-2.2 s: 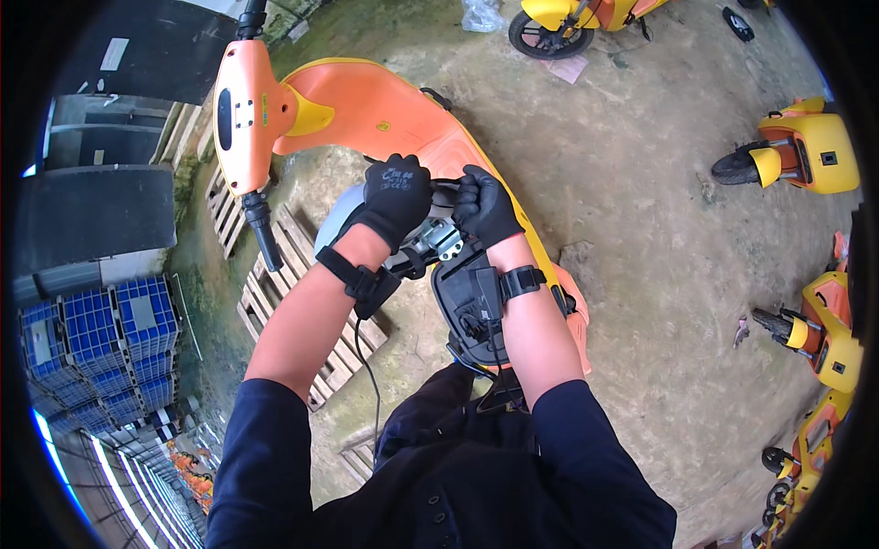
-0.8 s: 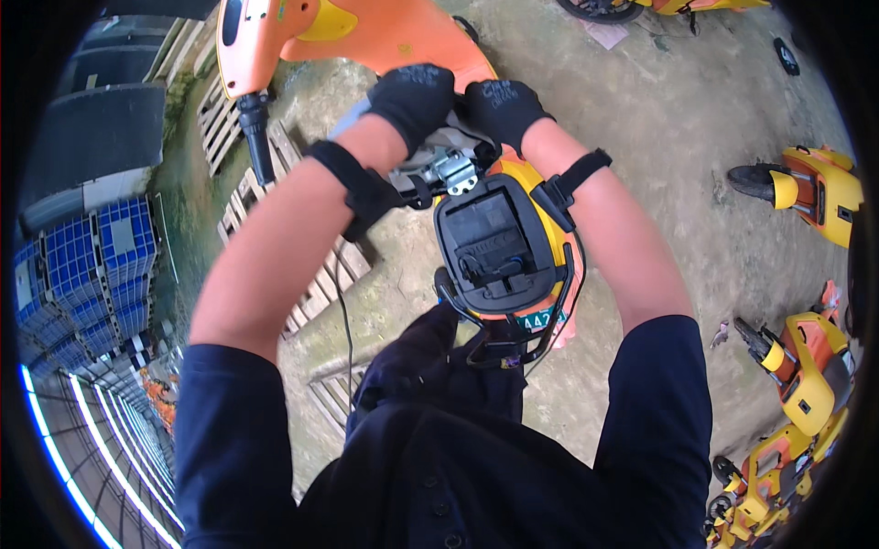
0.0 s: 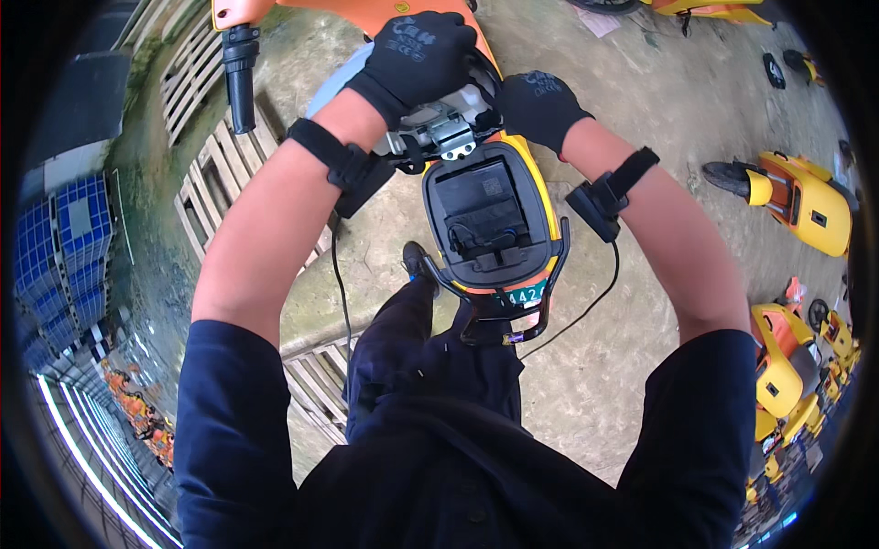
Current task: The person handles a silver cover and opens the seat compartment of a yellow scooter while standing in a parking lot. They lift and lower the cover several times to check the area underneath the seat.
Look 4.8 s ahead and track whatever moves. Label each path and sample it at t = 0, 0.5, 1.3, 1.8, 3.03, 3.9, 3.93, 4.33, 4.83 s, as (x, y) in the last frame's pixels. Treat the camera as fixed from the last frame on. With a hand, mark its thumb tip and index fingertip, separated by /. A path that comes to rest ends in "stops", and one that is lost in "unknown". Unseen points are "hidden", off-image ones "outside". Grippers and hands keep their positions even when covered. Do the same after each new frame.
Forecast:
silver and grey seat cover: (343, 80) (404, 63) (420, 51) (411, 57) (408, 74) (386, 85) (387, 82) (387, 75) (395, 77)
grey hinged scooter seat: (419, 110) (419, 110) (417, 93) (418, 95) (416, 101) (399, 112) (400, 109) (398, 104) (405, 101)
left hand: (462, 55)/(461, 44) (433, 85)/(432, 58) (394, 93)/(391, 54) (385, 95)/(376, 61) (405, 101)/(368, 62) (366, 148)/(339, 95) (366, 145)/(337, 91) (347, 131)/(344, 86) (348, 101)/(351, 96)
right hand: (499, 102)/(504, 103) (494, 100)/(497, 100) (533, 139)/(562, 97) (480, 68)/(477, 62) (484, 87)/(496, 88) (433, 116)/(432, 46) (431, 112)/(432, 44) (421, 102)/(432, 40) (435, 98)/(435, 41)

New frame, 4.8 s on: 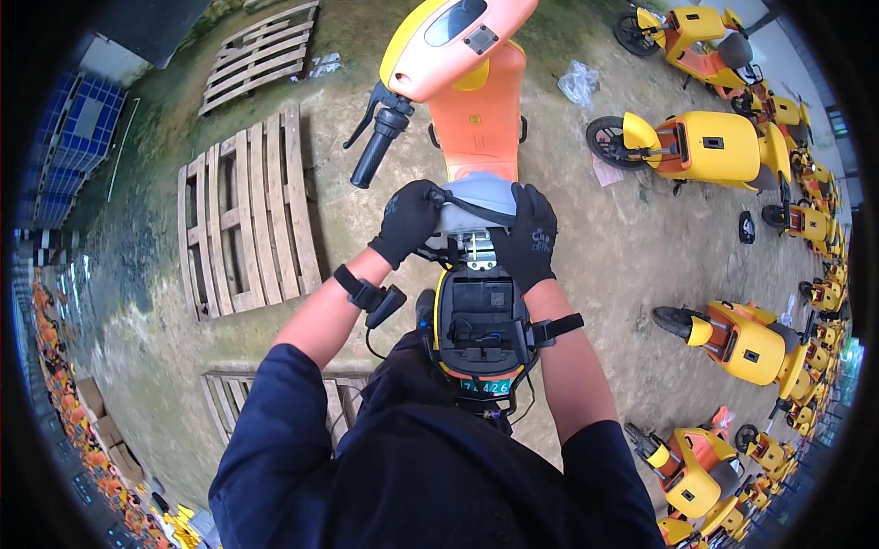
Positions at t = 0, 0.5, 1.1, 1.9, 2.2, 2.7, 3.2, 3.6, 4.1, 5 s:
silver and grey seat cover: (478, 199) (476, 199) (487, 296) (498, 313) (498, 313) (492, 315) (498, 322) (493, 320) (486, 316) (475, 316)
grey hinged scooter seat: (475, 220) (477, 222) (485, 303) (496, 319) (495, 317) (490, 319) (495, 322) (490, 322) (486, 318) (477, 318)
left hand: (436, 199)/(438, 195) (441, 214)/(441, 214) (416, 286)/(444, 296) (435, 323)/(431, 314) (430, 307)/(434, 325) (427, 317)/(440, 322) (430, 310)/(443, 315) (453, 349)/(446, 322) (456, 355)/(446, 326) (433, 354)/(426, 329)
right hand: (496, 226)/(517, 187) (510, 219)/(518, 184) (531, 335)/(548, 298) (550, 334)/(545, 336) (565, 331)/(547, 332) (565, 328)/(544, 334) (570, 336)/(550, 341) (558, 324)/(539, 322) (548, 344)/(560, 330) (542, 343)/(549, 338)

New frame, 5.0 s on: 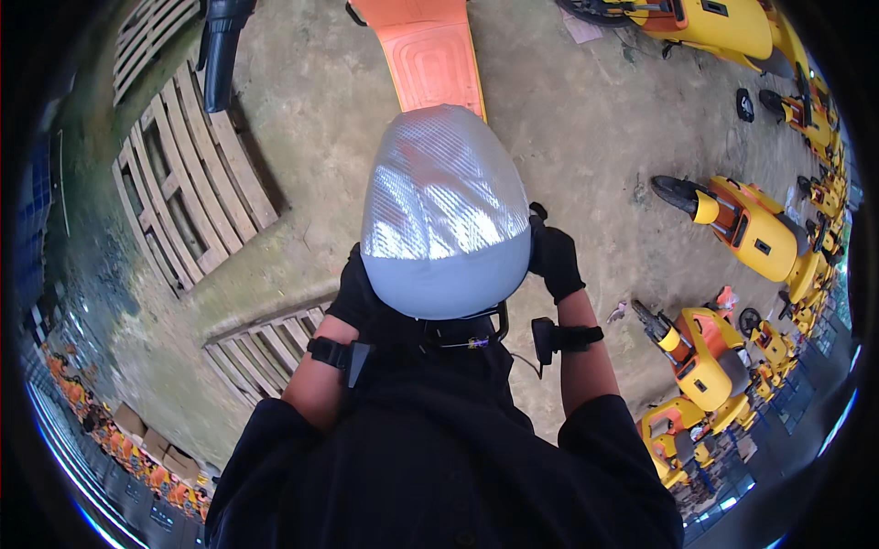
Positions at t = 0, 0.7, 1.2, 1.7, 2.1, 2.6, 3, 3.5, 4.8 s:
silver and grey seat cover: (445, 210) (367, 45) (416, 174) (457, 223) (451, 224) (447, 223) (451, 218) (447, 218) (442, 238)
grey hinged scooter seat: (445, 214) (381, 103) (424, 184) (452, 215) (452, 215) (452, 215) (452, 215) (452, 215) (444, 228)
left hand: (400, 271)/(386, 241) (283, 113)/(305, 121) (319, 207)/(341, 201) (369, 175)/(379, 179) (408, 148)/(420, 154) (369, 170)/(383, 181) (399, 151)/(403, 138) (409, 161)/(420, 142) (376, 196)/(389, 194)
right hand: (531, 235)/(539, 226) (527, 268)/(526, 265) (543, 232)/(535, 225) (517, 172)/(517, 171) (490, 155)/(492, 155) (519, 173)/(515, 173) (488, 167)/(496, 151) (456, 156)/(455, 146) (509, 179)/(498, 186)

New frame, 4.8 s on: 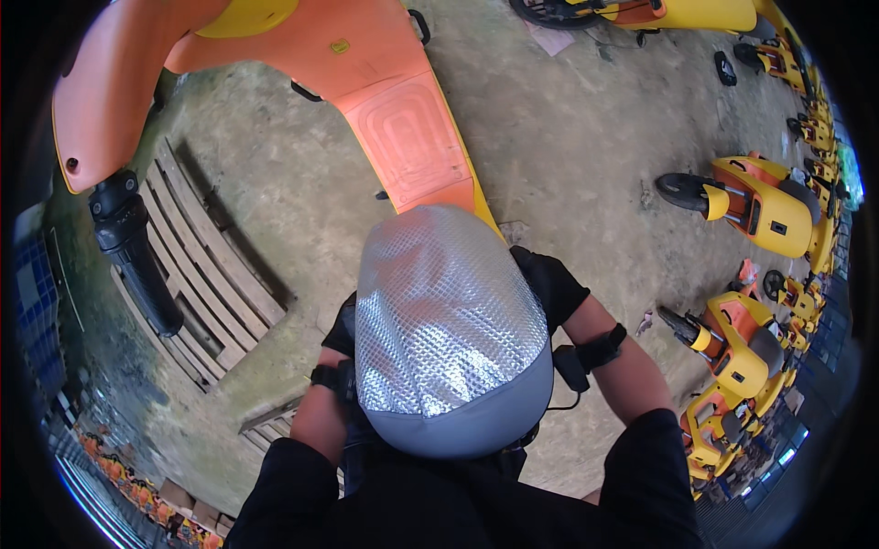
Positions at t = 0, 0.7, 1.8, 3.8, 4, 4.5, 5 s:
silver and grey seat cover: (450, 329) (457, 329) (321, 221) (341, 230) (370, 239) (365, 230) (376, 229)
grey hinged scooter seat: (450, 329) (457, 327) (336, 254) (346, 253) (379, 279) (379, 261) (385, 257)
left hand: (373, 296)/(386, 291) (380, 307)/(373, 305) (364, 271)/(370, 258) (259, 340)/(245, 315) (349, 338)/(331, 285) (349, 297)/(350, 261) (323, 264)/(326, 251)
right hand: (511, 262)/(500, 267) (515, 260)/(517, 268) (463, 224)/(463, 221) (526, 239)/(540, 201) (468, 285)/(459, 235) (458, 234)/(455, 221) (458, 224)/(457, 218)

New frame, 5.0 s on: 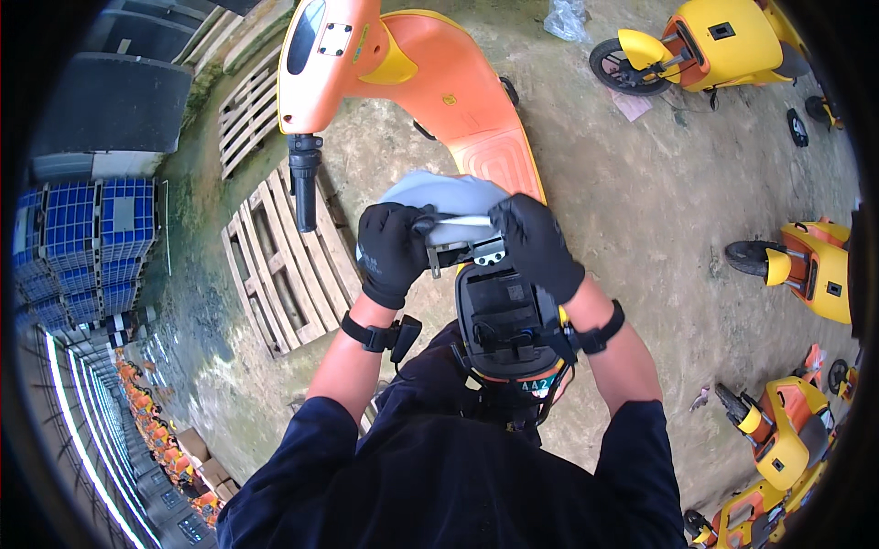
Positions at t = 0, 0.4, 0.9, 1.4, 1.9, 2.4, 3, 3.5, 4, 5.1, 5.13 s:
silver and grey seat cover: (446, 200) (451, 203) (471, 257) (512, 315) (526, 319) (524, 315) stops
grey hinged scooter seat: (453, 231) (456, 228) (486, 287) (512, 313) stops
left hand: (414, 220)/(417, 209) (423, 235)/(418, 208) (446, 301)/(455, 297) (480, 356)/(485, 347) (461, 326)/(465, 318) (468, 346)/(483, 349) (461, 316)/(465, 312) (467, 332)/(469, 318) (462, 346)/(466, 333) (467, 370)/(467, 340) (468, 371)/(468, 341)
right hand: (498, 211)/(498, 208) (499, 222)/(501, 211) (571, 260)/(547, 267) (582, 339)/(584, 330) (587, 352)/(593, 345) (563, 394)/(579, 362) (581, 372)/(576, 378) (560, 379)/(563, 372) (563, 369)/(564, 382) (554, 372)/(547, 386) (555, 370)/(547, 387)

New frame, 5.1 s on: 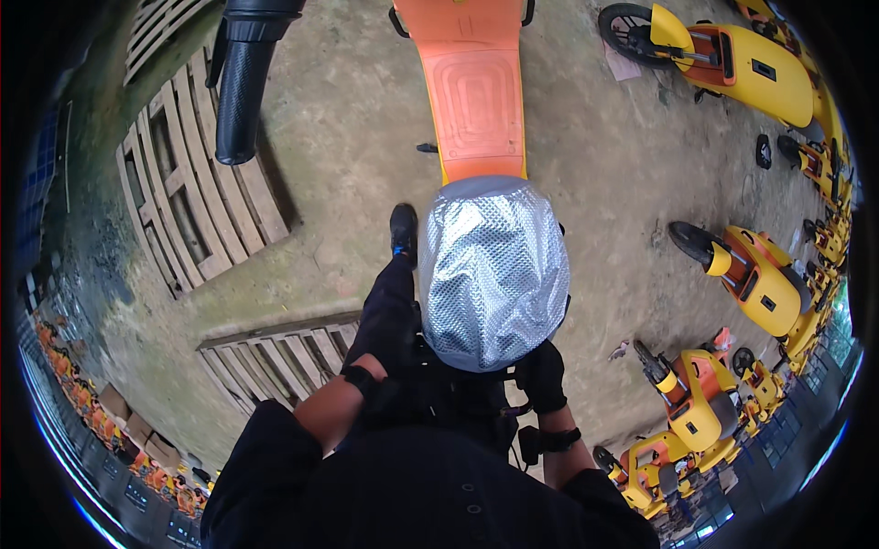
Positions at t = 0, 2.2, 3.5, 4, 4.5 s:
silver and grey seat cover: (493, 273) (502, 194) (489, 363) (489, 299) (488, 280)
left hand: (432, 336)/(429, 298) (404, 175)/(409, 143) (389, 256)/(399, 211) (434, 233)/(428, 241) (439, 196)/(440, 202)
right hand: (533, 340)/(521, 357) (591, 288)/(588, 275) (528, 323)/(517, 321) (550, 238)/(548, 237) (530, 193)/(530, 193)

